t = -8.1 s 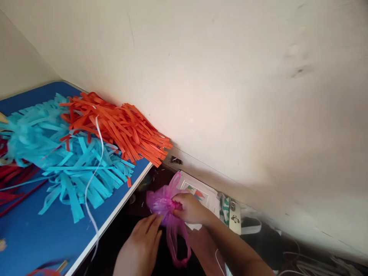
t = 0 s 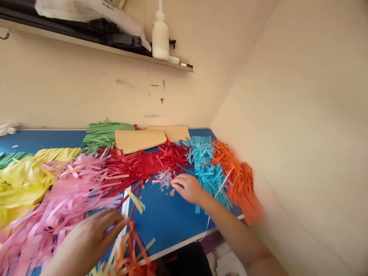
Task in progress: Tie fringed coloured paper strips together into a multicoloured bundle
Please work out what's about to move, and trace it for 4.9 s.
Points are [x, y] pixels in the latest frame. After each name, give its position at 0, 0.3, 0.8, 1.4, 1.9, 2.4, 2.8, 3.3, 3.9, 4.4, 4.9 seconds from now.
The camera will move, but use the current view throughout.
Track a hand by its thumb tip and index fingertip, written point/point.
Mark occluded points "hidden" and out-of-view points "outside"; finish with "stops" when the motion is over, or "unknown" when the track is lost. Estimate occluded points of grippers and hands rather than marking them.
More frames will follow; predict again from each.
left hand: [129, 221]/[131, 221] [146, 173]/[149, 170] [143, 166]/[142, 170] [142, 169]/[143, 172] [138, 168]/[142, 164] [124, 163]/[130, 157] [144, 166]/[140, 172] [143, 161]/[138, 167] [145, 163]/[146, 167] [142, 164]/[144, 166] [143, 161]/[142, 167]
right hand: [170, 185]/[167, 188] [167, 157]/[165, 159] [160, 169]/[155, 166] [174, 157]/[173, 148] [159, 160]/[158, 162] [157, 158]/[158, 160] [158, 159]/[158, 160] [156, 157]/[159, 159] [158, 155]/[157, 158] [161, 164]/[157, 161] [158, 159]/[158, 160]

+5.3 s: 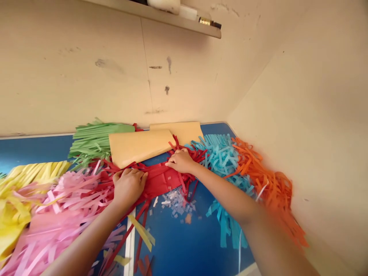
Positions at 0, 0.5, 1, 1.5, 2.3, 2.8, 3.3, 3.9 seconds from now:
left hand: [145, 172]/[143, 179] [147, 172]/[149, 173] [149, 171]/[152, 173] [151, 178]/[154, 181] [150, 174]/[146, 180] [155, 176]/[155, 177] [156, 175]/[158, 173] [152, 173]/[151, 176]
right hand: [165, 164]/[170, 166] [165, 164]/[166, 163] [163, 175]/[165, 169] [165, 170]/[168, 171] [170, 168]/[174, 169] [167, 173]/[168, 171] [165, 168]/[167, 170] [170, 167]/[171, 169]

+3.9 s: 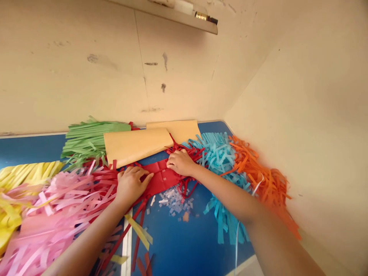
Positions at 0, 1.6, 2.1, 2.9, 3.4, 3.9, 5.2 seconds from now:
red fringed paper strip: [159, 174] [155, 164] [85, 116] outside outside outside outside
left hand: [149, 172]/[148, 175] [152, 150]/[157, 151] [11, 137]/[38, 115] outside outside outside outside
right hand: [167, 165]/[169, 167] [171, 181]/[171, 180] [178, 170]/[174, 160] outside outside [167, 173]/[165, 175] outside/[184, 267]

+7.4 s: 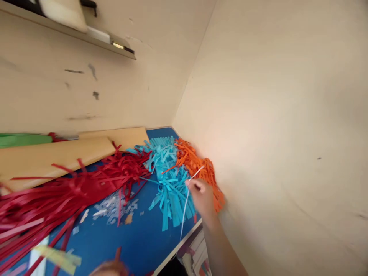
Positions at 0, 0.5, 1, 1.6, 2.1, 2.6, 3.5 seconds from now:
white string: [187, 193] outside outside outside [143, 244] [180, 209] hidden
right hand: [185, 183]/[182, 189] [121, 243]/[117, 259] outside [125, 261]/outside unknown

